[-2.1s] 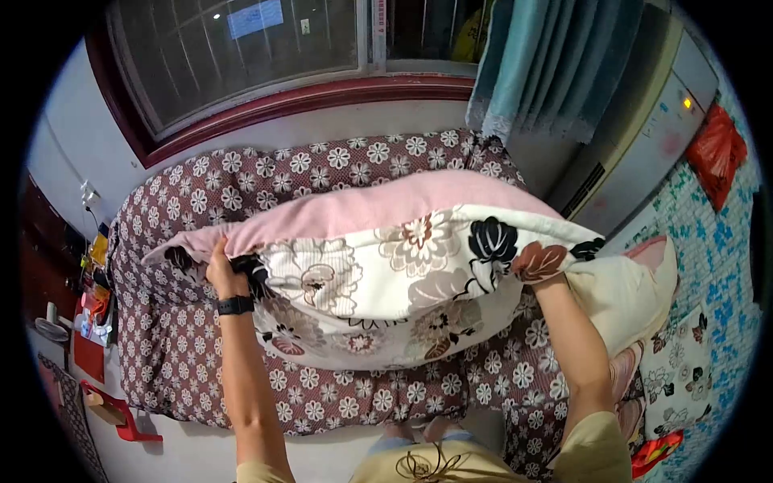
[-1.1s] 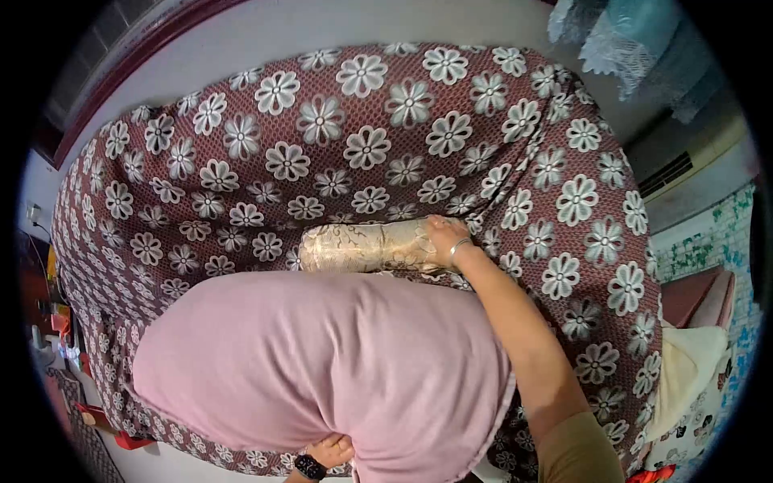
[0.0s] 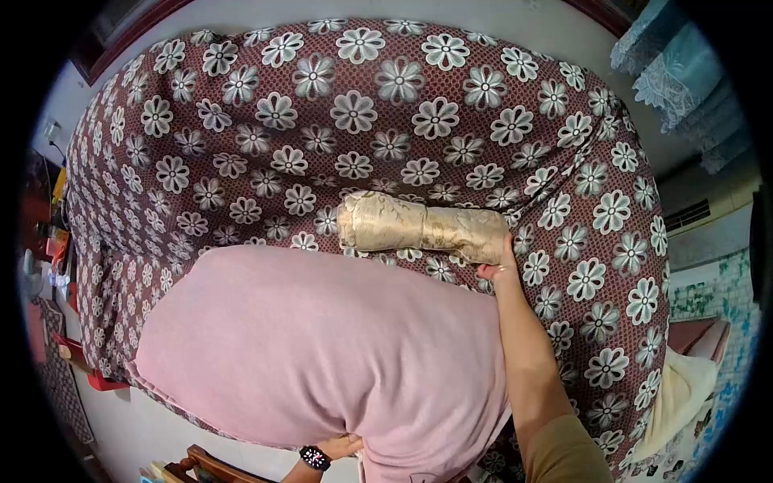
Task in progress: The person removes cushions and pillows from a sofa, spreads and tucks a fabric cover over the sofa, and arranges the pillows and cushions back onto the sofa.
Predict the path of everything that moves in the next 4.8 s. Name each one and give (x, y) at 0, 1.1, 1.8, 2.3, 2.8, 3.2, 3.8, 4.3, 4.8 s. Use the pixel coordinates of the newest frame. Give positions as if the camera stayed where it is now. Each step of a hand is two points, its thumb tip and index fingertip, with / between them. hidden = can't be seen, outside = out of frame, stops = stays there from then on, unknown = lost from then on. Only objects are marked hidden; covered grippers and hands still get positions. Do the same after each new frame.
large floral pillow with pink back: (326, 353) (380, 201) (384, 222) stops
beige and gold bolster pillow: (423, 228) hidden (573, 331) (427, 114) stops
left hand: (355, 444)/(365, 437) (546, 192)/(535, 138) (243, 399)/(312, 350) (332, 360)/(320, 314) (342, 440)/(343, 426) outside outside unknown

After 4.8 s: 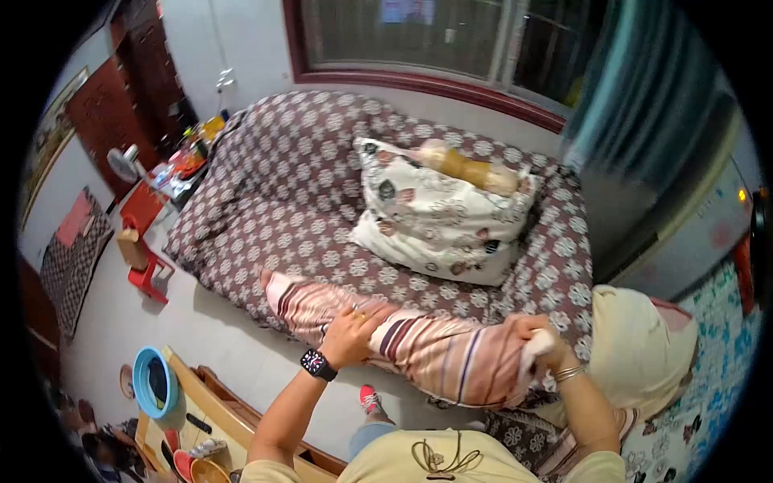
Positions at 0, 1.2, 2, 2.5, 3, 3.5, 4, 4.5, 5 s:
pink striped cushion: (405, 342) (275, 188) (317, 215) stops
pink striped cushion: (590, 439) (590, 439) (590, 439) (590, 439) (590, 439) (614, 451) (673, 414) (461, 283) (487, 280)
left hand: (382, 344)/(388, 317) (267, 179)/(262, 165) (348, 295)/(347, 290) (450, 393)/(450, 393) (588, 429)/(601, 415) (609, 459)/(613, 444) (653, 410)/(669, 377) (409, 325)/(405, 314) (464, 300)/(459, 278)
right hand: (522, 355)/(535, 340) (347, 192)/(353, 188) (356, 459)/(357, 458) outside/(383, 482) outside outside (597, 452)/(588, 447) (511, 306)/(507, 313) (520, 340)/(524, 332)

